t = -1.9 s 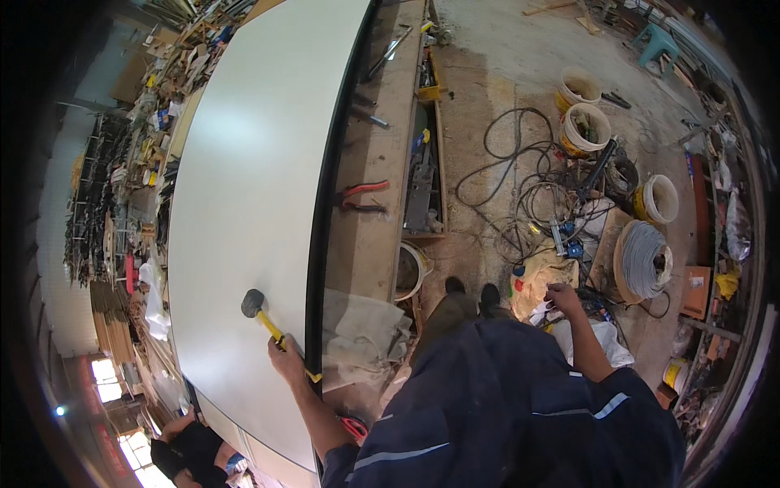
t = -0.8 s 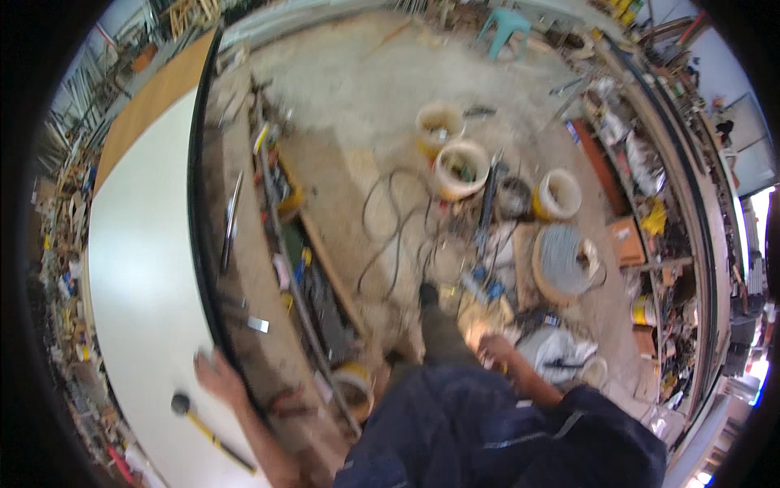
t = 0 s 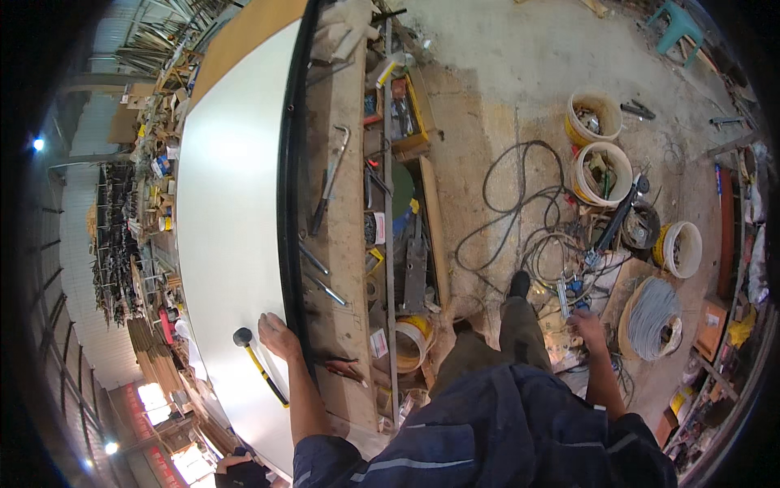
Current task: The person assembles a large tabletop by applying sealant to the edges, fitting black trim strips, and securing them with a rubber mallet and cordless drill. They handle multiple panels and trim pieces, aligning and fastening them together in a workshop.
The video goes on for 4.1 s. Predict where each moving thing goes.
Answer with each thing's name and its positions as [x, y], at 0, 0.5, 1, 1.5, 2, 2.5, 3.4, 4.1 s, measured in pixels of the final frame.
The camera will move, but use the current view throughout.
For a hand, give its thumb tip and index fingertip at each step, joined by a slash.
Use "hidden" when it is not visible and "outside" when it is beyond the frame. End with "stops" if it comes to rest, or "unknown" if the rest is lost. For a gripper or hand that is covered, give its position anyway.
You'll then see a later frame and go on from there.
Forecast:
black caulking gun: [615, 223] [615, 223] [615, 223] [615, 223] [608, 234] [621, 211] outside outside
left hand: [271, 315]/[263, 314] [253, 325]/[251, 321] [247, 331]/[238, 328] [241, 303]/[233, 300] [250, 320]/[243, 316] [282, 325]/[272, 316] outside outside
right hand: [573, 319]/[570, 318] [552, 304]/[550, 309] [570, 298]/[569, 300] [596, 277]/[600, 285] [594, 252]/[591, 260] [597, 271]/[588, 273] outside outside

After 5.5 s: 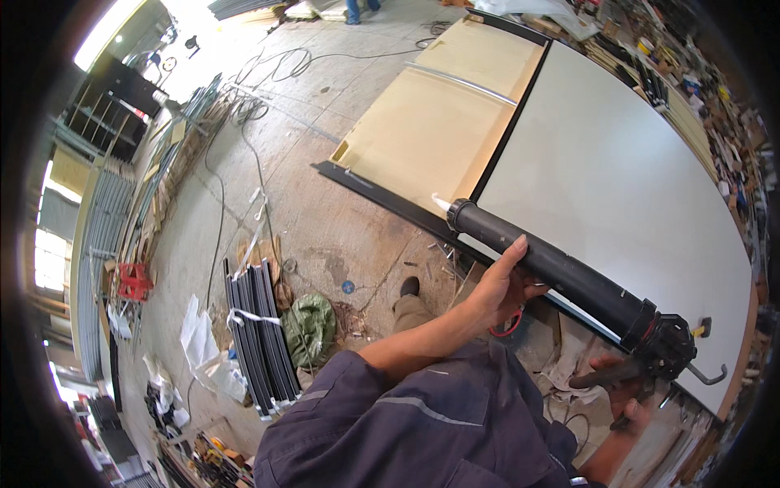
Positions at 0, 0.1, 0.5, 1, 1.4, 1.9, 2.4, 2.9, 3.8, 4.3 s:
black caulking gun: [573, 281] [572, 269] [591, 154] [567, 50] [540, 23] [578, 41] [597, 72] [559, 162] outside outside
left hand: [521, 237]/[543, 250] [519, 222]/[539, 238] [517, 158]/[518, 164] [413, 199]/[411, 189] [415, 204]/[412, 191] [416, 204]/[413, 192] [408, 204]/[407, 195] [406, 188]/[406, 190] [529, 408]/[528, 402] [575, 445]/[574, 440]
right hand: [633, 404]/[628, 348] [629, 393]/[625, 336] [635, 224]/[617, 193] [579, 51]/[564, 46] [550, 19]/[536, 19] [585, 35]/[575, 37] [601, 70]/[589, 69] [588, 227]/[576, 198] outside outside

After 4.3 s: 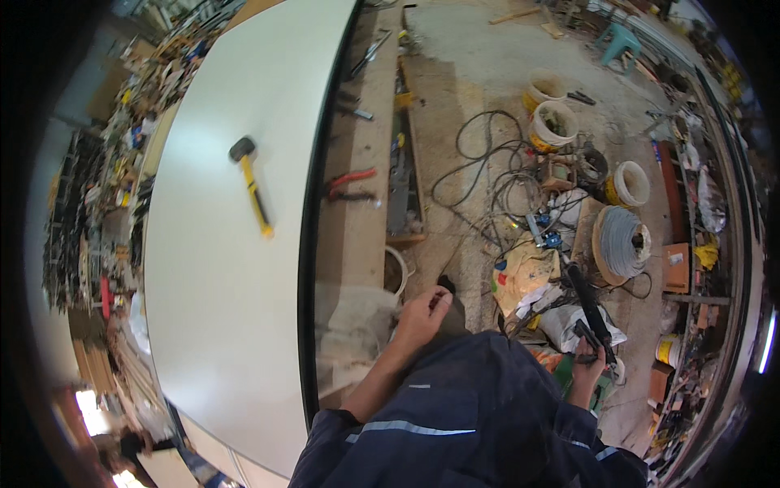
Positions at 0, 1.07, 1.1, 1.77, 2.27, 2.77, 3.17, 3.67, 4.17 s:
black caulking gun: [590, 311] [572, 133] [572, 129] [554, 97] [554, 97] [554, 97] hidden hidden hidden
left hand: [447, 298]/[444, 294] [317, 90]/[296, 82] [316, 90]/[295, 82] [320, 87]/[297, 82] [351, 76]/[344, 84] [448, 360]/[442, 357] [485, 389]/[488, 387] [462, 391]/[466, 388] [433, 445]/[438, 440]
right hand: [600, 346]/[594, 336] [590, 158]/[582, 153] [589, 151]/[582, 147] [544, 188]/[544, 190] [509, 135]/[507, 136] [467, 181]/[468, 183] [288, 193]/[284, 191] [284, 258]/[280, 250] [286, 328]/[282, 315]

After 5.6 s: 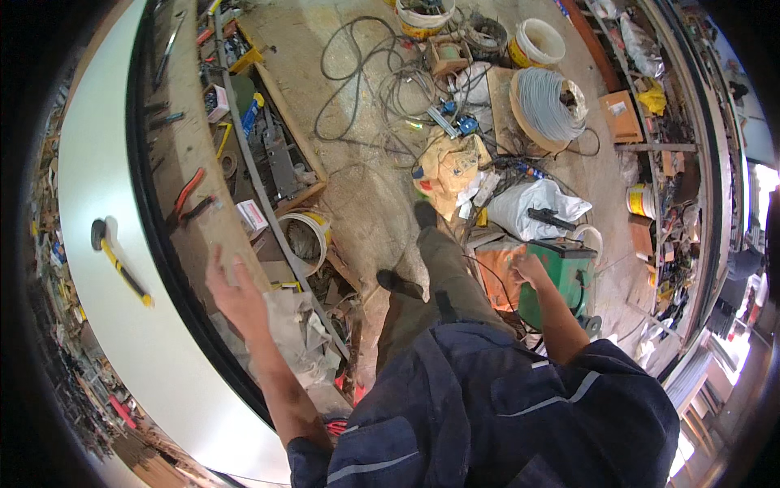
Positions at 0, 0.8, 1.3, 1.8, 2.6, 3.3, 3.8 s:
blue pneumatic nail gun: [453, 120] [453, 120] [447, 125] [436, 214] [460, 431] outside outside
left hand: [236, 262]/[218, 249] [209, 256]/[182, 249] [210, 258]/[182, 249] [217, 247]/[200, 247] [437, 436]/[417, 425] [417, 486]/[417, 473] [410, 464]/[406, 460]
right hand: [512, 261]/[511, 263] [475, 125]/[477, 125] [455, 128]/[463, 125] [445, 206]/[444, 216] [465, 388]/[453, 376] outside/[404, 482] outside

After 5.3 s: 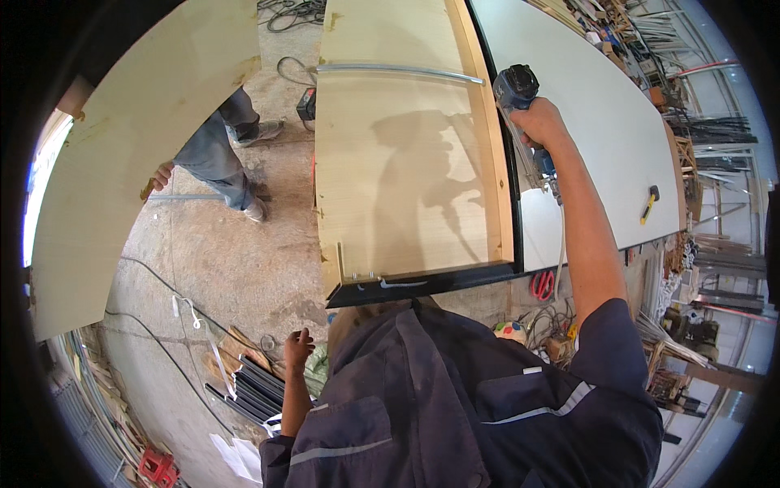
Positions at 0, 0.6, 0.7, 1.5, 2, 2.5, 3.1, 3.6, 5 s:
blue pneumatic nail gun: [524, 116] [502, 54] [498, 44] [504, 65] [696, 306] [692, 399] [555, 414] [577, 448] [523, 440]
translucent air hose: [562, 250] [568, 224] [573, 217] [540, 190] [624, 374] [616, 413] [478, 379] [518, 411] hidden
left hand: [305, 329]/[307, 334] [327, 325]/[329, 320] [332, 327]/[334, 323] [339, 332]/[339, 334] [313, 300]/[313, 304] [351, 294]/[343, 299] [478, 348]/[467, 340] [530, 383]/[513, 379] [571, 357]/[568, 351]
right hand: [514, 117]/[524, 127] [493, 45]/[502, 52] [491, 33]/[499, 40] [505, 55]/[510, 57] [697, 297]/[690, 305] [697, 395]/[692, 392] [538, 412]/[536, 404] [530, 467]/[530, 458] [492, 445]/[489, 441]

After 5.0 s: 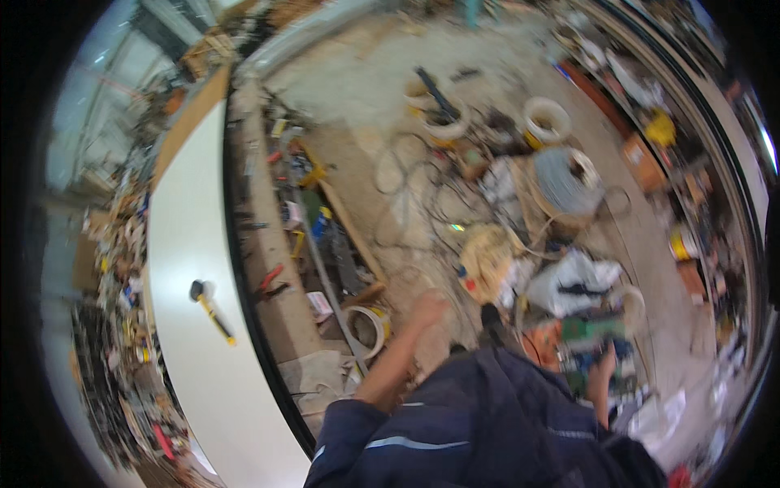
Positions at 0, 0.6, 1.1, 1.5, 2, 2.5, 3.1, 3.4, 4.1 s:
blue pneumatic nail gun: [600, 348] [550, 273] [490, 275] [459, 276] [419, 297] hidden hidden hidden hidden
translucent air hose: hidden [517, 323] [507, 296] [505, 296] hidden hidden hidden hidden hidden
left hand: [459, 302]/[454, 293] [519, 328]/[514, 332] [514, 304]/[507, 306] [475, 308]/[472, 303] [398, 315]/[398, 311] [296, 350]/[299, 345] [260, 390]/[265, 390] stops
right hand: [611, 342]/[606, 337] [561, 263]/[552, 267] [501, 276]/[499, 286] [528, 249]/[528, 252] [627, 233]/[628, 229] [453, 250]/[455, 253] [315, 267]/[322, 267] [284, 264]/[285, 264] [372, 232]/[376, 231]

